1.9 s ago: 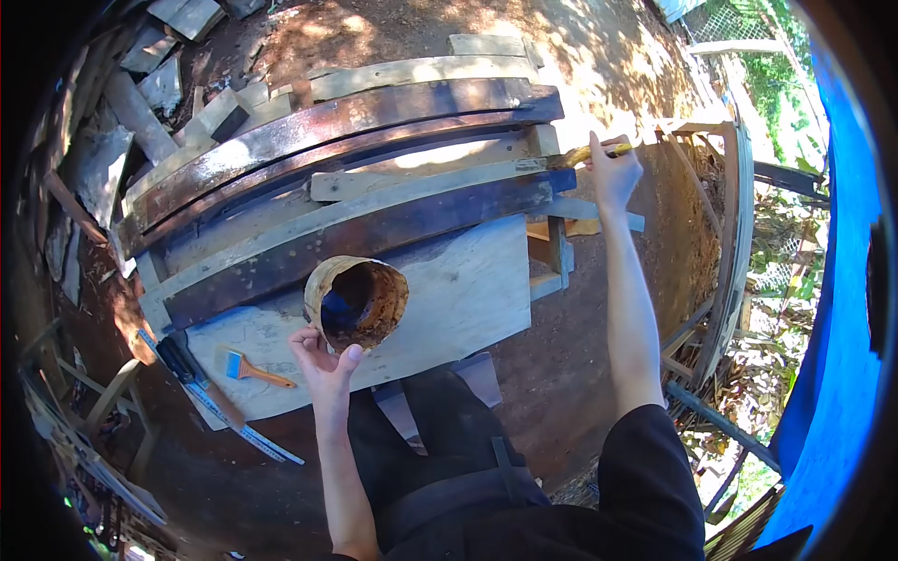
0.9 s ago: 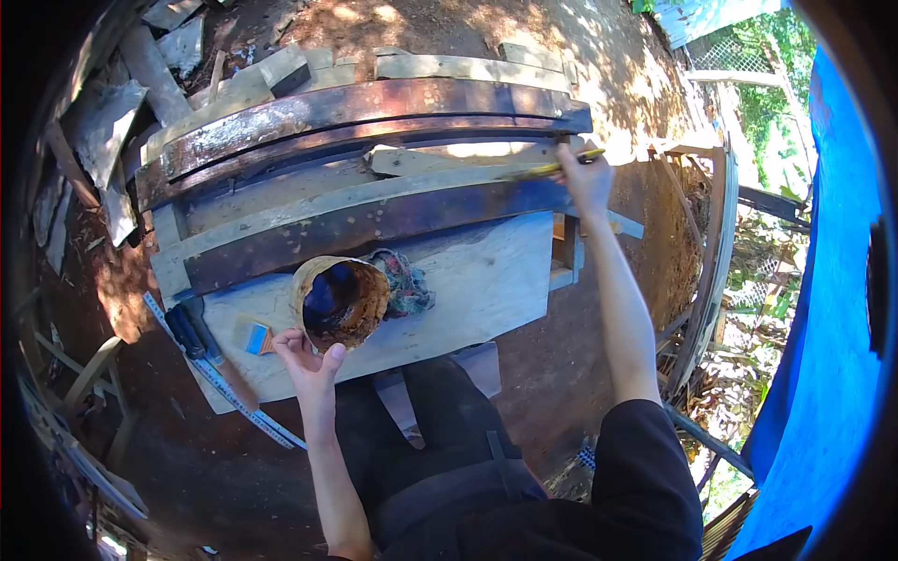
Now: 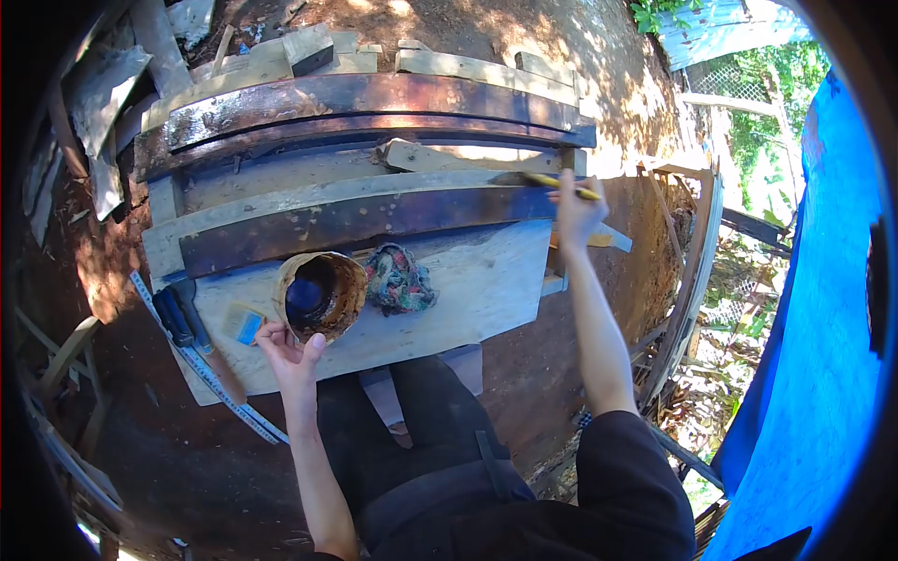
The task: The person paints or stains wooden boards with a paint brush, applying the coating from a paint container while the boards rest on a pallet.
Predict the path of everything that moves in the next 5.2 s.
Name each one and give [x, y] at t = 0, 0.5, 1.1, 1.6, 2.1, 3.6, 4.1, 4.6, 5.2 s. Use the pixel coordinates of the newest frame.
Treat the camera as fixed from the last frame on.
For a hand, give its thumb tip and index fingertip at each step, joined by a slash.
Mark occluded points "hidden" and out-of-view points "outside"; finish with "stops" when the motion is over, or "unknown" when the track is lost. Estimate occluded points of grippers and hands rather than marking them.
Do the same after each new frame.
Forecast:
yellow-handled paint brush: [547, 182] [559, 170] [465, 160] [347, 190] [497, 175] [308, 338] [282, 289] [209, 213] [317, 192]
round stained paint container: [321, 296] [317, 299] [281, 304] [297, 306] stops
left hand: [320, 336]/[281, 321] [314, 342]/[276, 324] [287, 346]/[251, 330] [297, 348]/[263, 329] [302, 349]/[268, 327] [269, 357]/[259, 344] [263, 361]/[262, 355] [294, 416]/[295, 414] [341, 471]/[343, 467]
right hand: [567, 172]/[568, 186] [564, 146]/[573, 155] [469, 132]/[481, 150] [363, 172]/[374, 186] [509, 157]/[512, 173] [301, 335]/[305, 337] [272, 279]/[292, 273] [199, 192]/[229, 198] [318, 163]/[346, 183]

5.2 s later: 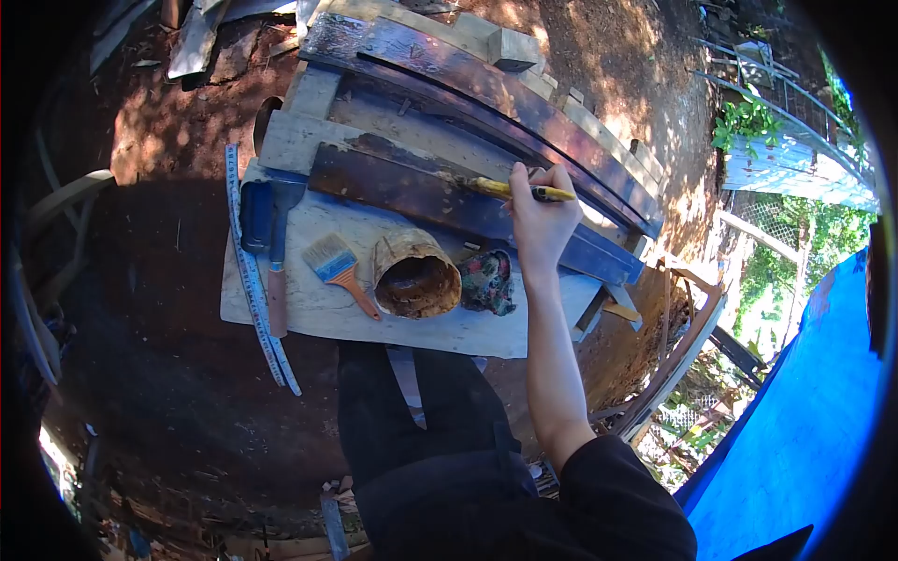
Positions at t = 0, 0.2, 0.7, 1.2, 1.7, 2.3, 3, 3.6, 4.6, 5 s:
yellow-handled paint brush: [505, 188] [504, 191] [483, 179] [487, 185] [477, 177] [466, 161] [426, 155] [374, 131] [290, 97] [300, 115]
left hand: [329, 434]/[330, 430] [331, 434]/[333, 430] [329, 435]/[332, 432] [327, 437]/[330, 435] [328, 440]/[331, 439] [330, 441]/[334, 440] [315, 432]/[320, 434] [305, 317]/[301, 312] [373, 305]/[351, 295] [372, 306]/[350, 295]
right hand: [521, 167]/[534, 196] [518, 170]/[532, 199] [496, 163]/[513, 190] [504, 164]/[515, 195] [489, 159]/[505, 187] [475, 144]/[484, 174] [436, 136]/[455, 159] [386, 106]/[404, 134] [279, 81]/[308, 101] [295, 87]/[324, 109]

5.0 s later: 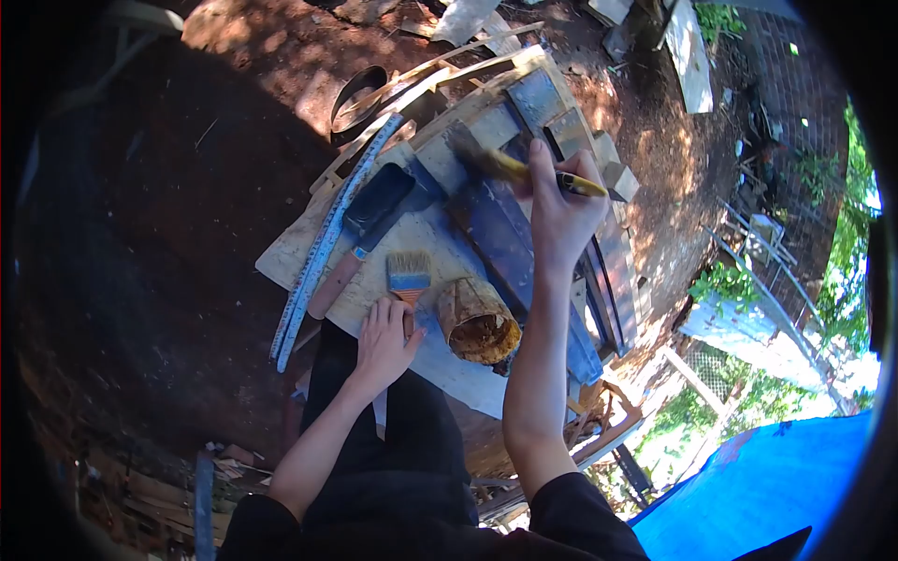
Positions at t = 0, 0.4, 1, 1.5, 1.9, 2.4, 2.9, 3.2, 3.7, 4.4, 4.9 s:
yellow-handled paint brush: [525, 170] [494, 160] [492, 166] [499, 163] [530, 176] [583, 303] [558, 290] [562, 283] [577, 295] [536, 232] [580, 308]
left hand: [420, 330]/[405, 310] [421, 332]/[405, 312] [421, 333]/[407, 313] [422, 335]/[408, 313] [422, 331]/[408, 311] [416, 313]/[401, 299] [383, 354]/[377, 343] [276, 372]/[284, 370] [285, 383]/[284, 383] [272, 340]/[272, 339] [269, 341]/[268, 338]
right hand: [538, 146]/[547, 184] [501, 149]/[524, 171] [488, 166]/[512, 179] [481, 151]/[504, 158] [533, 161]/[541, 167] [588, 293]/[590, 297] [566, 283]/[569, 285] [571, 274]/[575, 276] [593, 290]/[599, 288] [569, 230]/[566, 233] [593, 310]/[592, 304]

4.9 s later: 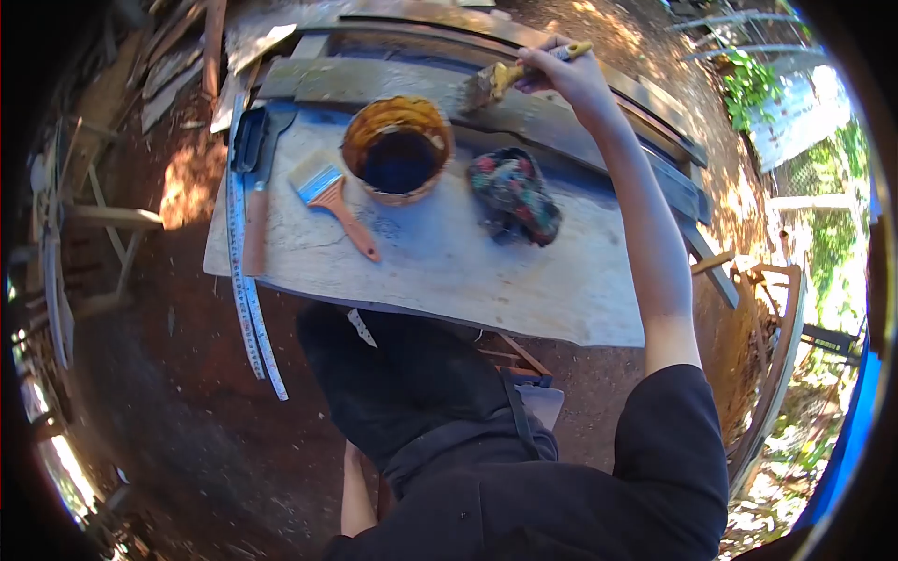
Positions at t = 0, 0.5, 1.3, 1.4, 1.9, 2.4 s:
yellow-handled paint brush: [519, 72] [685, 176] [727, 222] [717, 205] [626, 207] [605, 215]
left hand: [324, 414]/[328, 414] [311, 417]/[314, 416] [273, 419]/[273, 410] [280, 419]/[277, 408] [501, 417]/[498, 410] [507, 452]/[503, 441]
right hand: [520, 52]/[526, 58] [689, 159]/[689, 163] [731, 208]/[732, 213] [726, 196]/[722, 199] [668, 222]/[654, 223] [625, 258]/[633, 245]

